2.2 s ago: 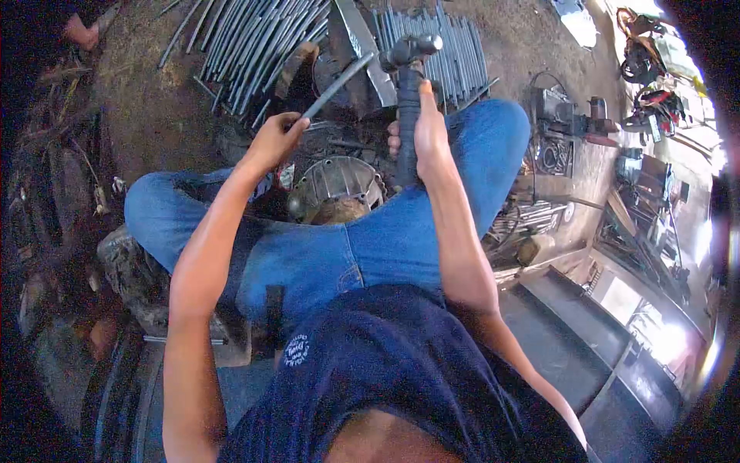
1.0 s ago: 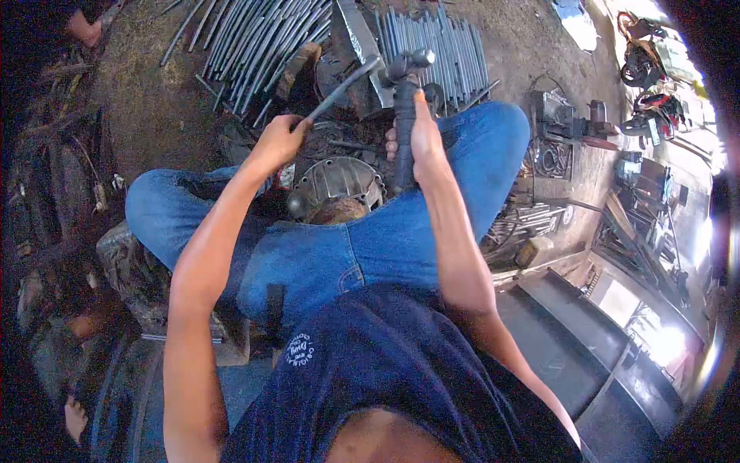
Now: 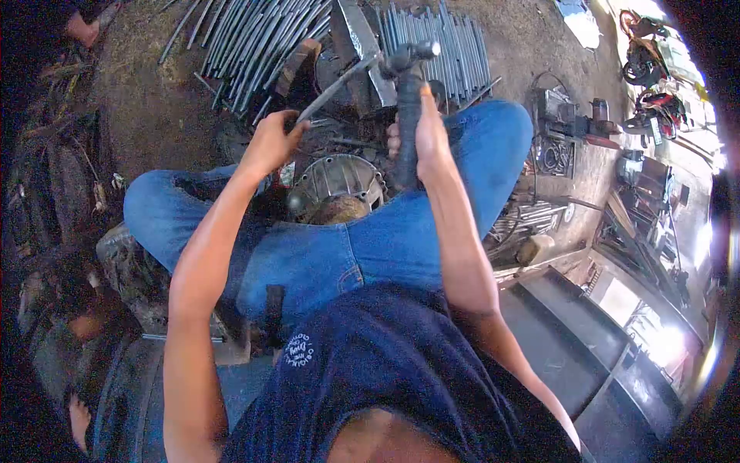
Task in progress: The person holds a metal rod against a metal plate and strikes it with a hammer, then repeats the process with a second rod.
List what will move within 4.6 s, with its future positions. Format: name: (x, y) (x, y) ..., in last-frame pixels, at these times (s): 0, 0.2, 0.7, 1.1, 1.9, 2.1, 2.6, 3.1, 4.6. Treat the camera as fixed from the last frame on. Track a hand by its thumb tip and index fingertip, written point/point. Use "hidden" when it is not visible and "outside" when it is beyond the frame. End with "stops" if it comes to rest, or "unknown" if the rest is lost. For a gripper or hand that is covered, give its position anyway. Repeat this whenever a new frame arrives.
ball-peen hammer with black wrapped handle: (408, 97) (496, 50) (420, 100) (489, 56) (412, 90) (483, 60) (425, 110) (503, 46) (403, 90)
right hand: (427, 86)/(400, 117) (532, 34)/(474, 52) (435, 90)/(409, 120) (523, 32)/(467, 61) (434, 76)/(406, 111) (519, 37)/(464, 54) (439, 103)/(414, 132) (542, 33)/(483, 45) (416, 77)/(398, 110)

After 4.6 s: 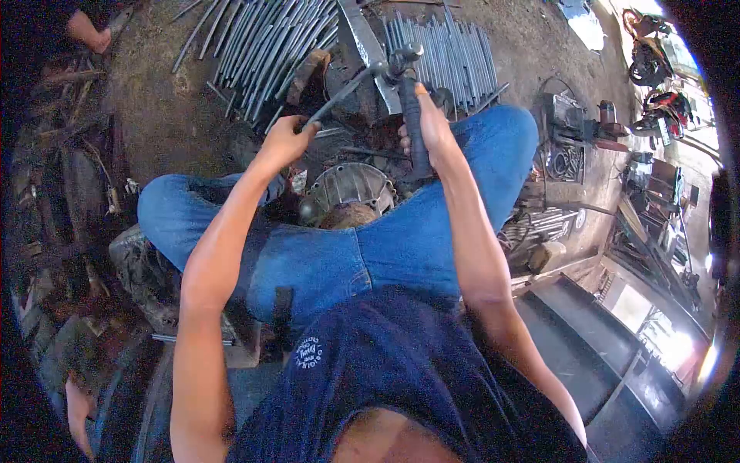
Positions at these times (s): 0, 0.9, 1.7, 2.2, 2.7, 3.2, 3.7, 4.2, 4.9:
ball-peen hammer with black wrapped handle: (408, 97) (409, 101) (409, 97) (407, 100) (410, 101) (403, 100) (406, 98) (404, 103) outside
grey metal rod: (333, 101) (314, 103) (305, 119) (304, 66) (309, 62) (299, 14) (328, 97) (343, 90) (340, 89)
left hand: (320, 123)/(308, 129) (316, 112)/(320, 119) (313, 86)/(342, 104) (292, 64)/(318, 59) (329, 70)/(325, 63) (314, 37)/(311, 51) (323, 112)/(320, 125) (332, 111)/(324, 105) (325, 117)/(314, 118)
right hand: (420, 84)/(405, 116) (407, 96)/(401, 111) (405, 94)/(397, 112) (391, 113)/(396, 114) (396, 114)/(397, 113) (393, 102)/(400, 130) (400, 97)/(402, 127) (388, 111)/(388, 124) outside

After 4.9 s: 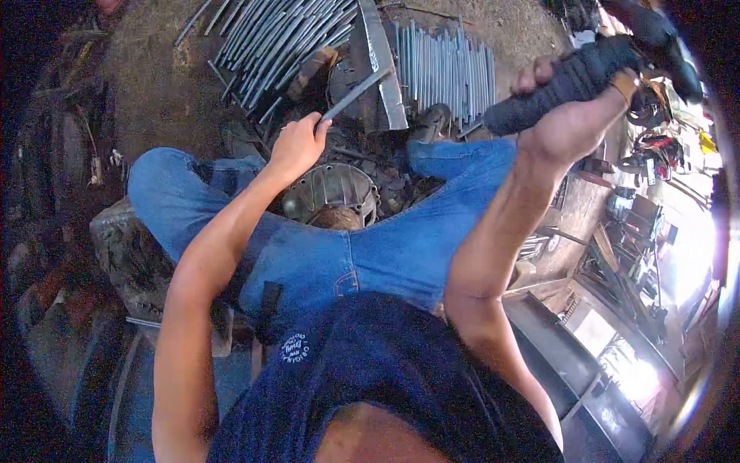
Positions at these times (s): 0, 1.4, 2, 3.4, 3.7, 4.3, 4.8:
ball-peen hammer with black wrapped handle: (590, 69) (426, 128) (551, 74) (413, 124) (410, 128) (421, 114) (440, 113)
left hand: (330, 124)/(317, 122) (329, 126)/(321, 120) (329, 128)/(318, 120) (329, 131)/(321, 121) (332, 133)/(325, 121) (326, 140)/(324, 124) (327, 136)/(323, 129)
right hand: (625, 80)/(565, 60) (444, 123)/(416, 145) (590, 89)/(520, 68) (431, 117)/(398, 144) (429, 119)/(402, 146) (442, 104)/(411, 125) (467, 100)/(428, 125)

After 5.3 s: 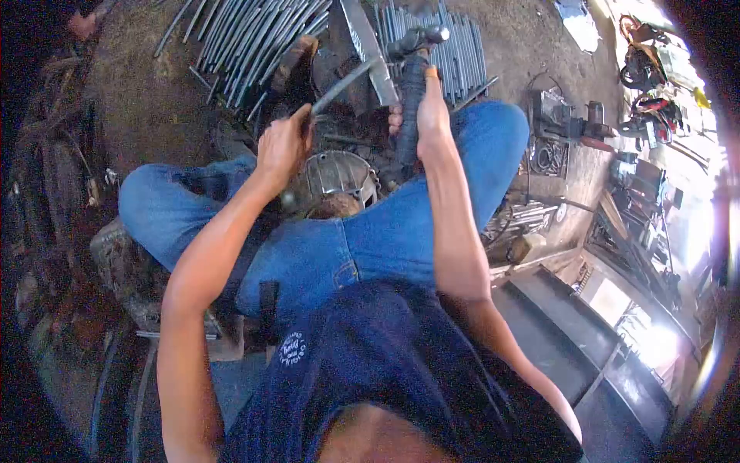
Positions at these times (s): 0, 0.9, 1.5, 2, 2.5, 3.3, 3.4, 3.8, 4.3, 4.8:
ball-peen hammer with black wrapped handle: (413, 86) (399, 83) (434, 88) (424, 91) (443, 85) (399, 114) (411, 100) (403, 78) (393, 112) (397, 80)
right hand: (432, 68)/(399, 94) (416, 69)/(392, 95) (463, 74)/(422, 105) (444, 79)/(410, 103) (473, 72)/(426, 100) (414, 103)/(395, 132) (426, 89)/(401, 119) (421, 66)/(396, 88) (408, 100)/(388, 131) (417, 70)/(395, 89)

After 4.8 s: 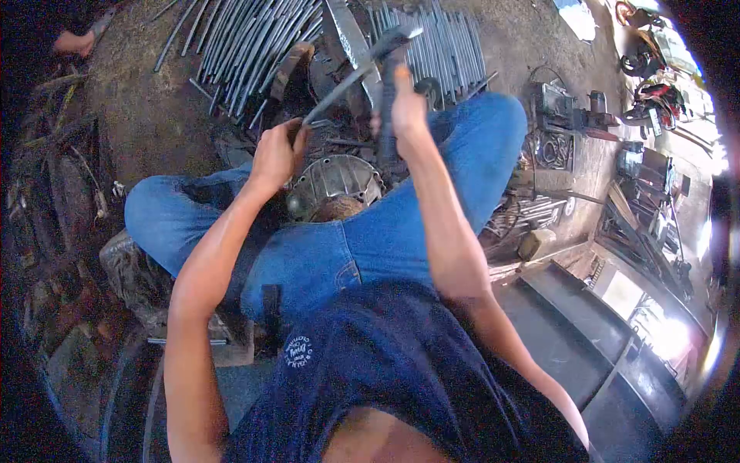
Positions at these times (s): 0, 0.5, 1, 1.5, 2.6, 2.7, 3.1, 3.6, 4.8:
ball-peen hammer with black wrapped handle: (390, 81) (396, 110) (386, 87) (397, 104) (417, 90) (457, 67) (393, 87) (450, 72) (445, 56)
right hand: (409, 70)/(390, 90) (410, 100)/(391, 131) (399, 74)/(377, 106) (416, 92)/(389, 124) (436, 76)/(407, 109) (486, 51)/(441, 79) (410, 73)/(384, 101) (478, 54)/(436, 81) (458, 47)/(422, 74)

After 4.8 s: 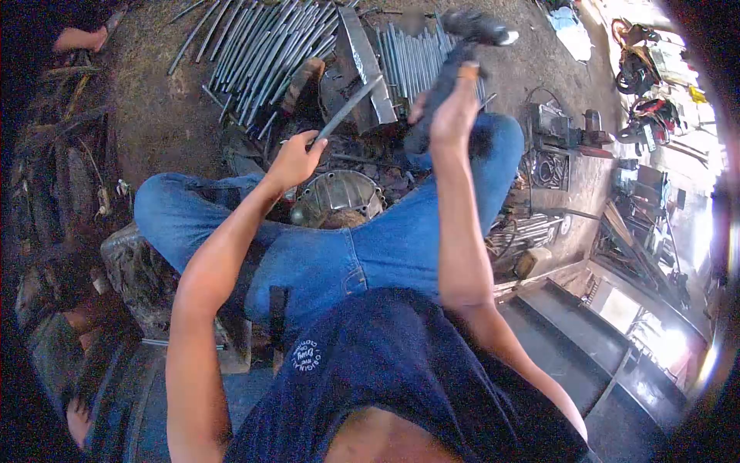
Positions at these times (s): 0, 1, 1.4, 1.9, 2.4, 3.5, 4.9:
ball-peen hammer with black wrapped handle: (451, 74) (467, 69) (400, 119) (488, 62) (403, 121) (397, 121) (453, 55)
right hand: (463, 66)/(430, 90) (493, 61)/(449, 76) (412, 110)/(393, 140) (521, 48)/(469, 64) (416, 111)/(397, 141) (413, 111)/(391, 141) (481, 44)/(437, 64)

